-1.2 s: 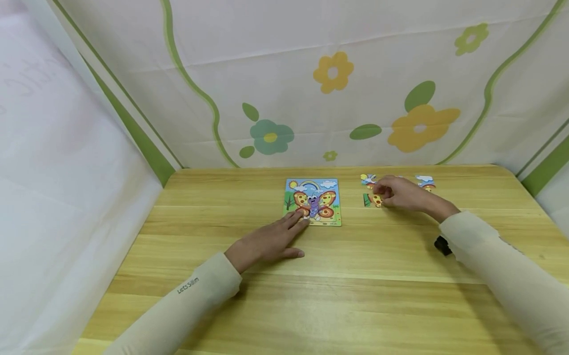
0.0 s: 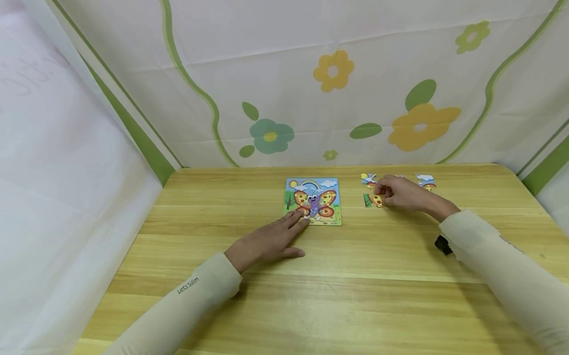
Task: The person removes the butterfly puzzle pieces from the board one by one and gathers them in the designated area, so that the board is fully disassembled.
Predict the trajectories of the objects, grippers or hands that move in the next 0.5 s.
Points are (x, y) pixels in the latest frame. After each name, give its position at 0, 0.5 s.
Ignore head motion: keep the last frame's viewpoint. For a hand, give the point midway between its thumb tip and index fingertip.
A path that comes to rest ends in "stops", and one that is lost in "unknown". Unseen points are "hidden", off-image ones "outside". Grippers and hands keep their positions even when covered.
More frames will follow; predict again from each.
right hand: (382, 199) (372, 193)

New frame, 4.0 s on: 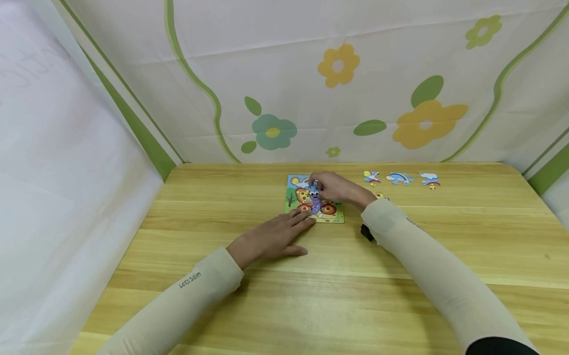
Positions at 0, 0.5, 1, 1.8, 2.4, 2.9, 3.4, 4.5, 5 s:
puzzle piece with purple butterfly face: (316, 195) (316, 195) (316, 195) (319, 191) (342, 192) (374, 192) (399, 193) (405, 199) (405, 199)
right hand: (314, 191) (314, 190) (314, 189) (317, 186) (341, 186) (373, 186) (399, 188) (408, 191) (408, 192)

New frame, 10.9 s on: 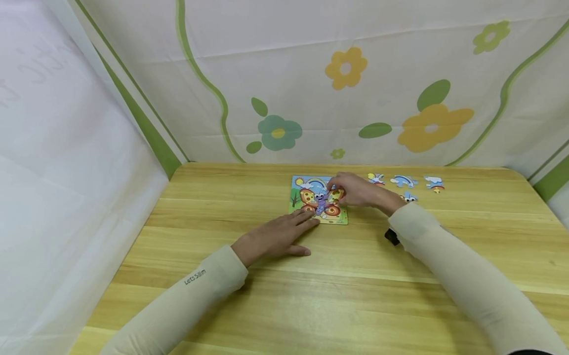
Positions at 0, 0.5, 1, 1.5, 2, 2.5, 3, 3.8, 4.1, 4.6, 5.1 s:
puzzle piece with yellow wing and purple tab: (337, 195) (353, 193) (377, 191) (408, 188) (435, 194) (440, 202) stops
right hand: (335, 197) (352, 194) (376, 191) (407, 189) (435, 193) (441, 202) (439, 204) (439, 205) (439, 205) (440, 205) (437, 200)

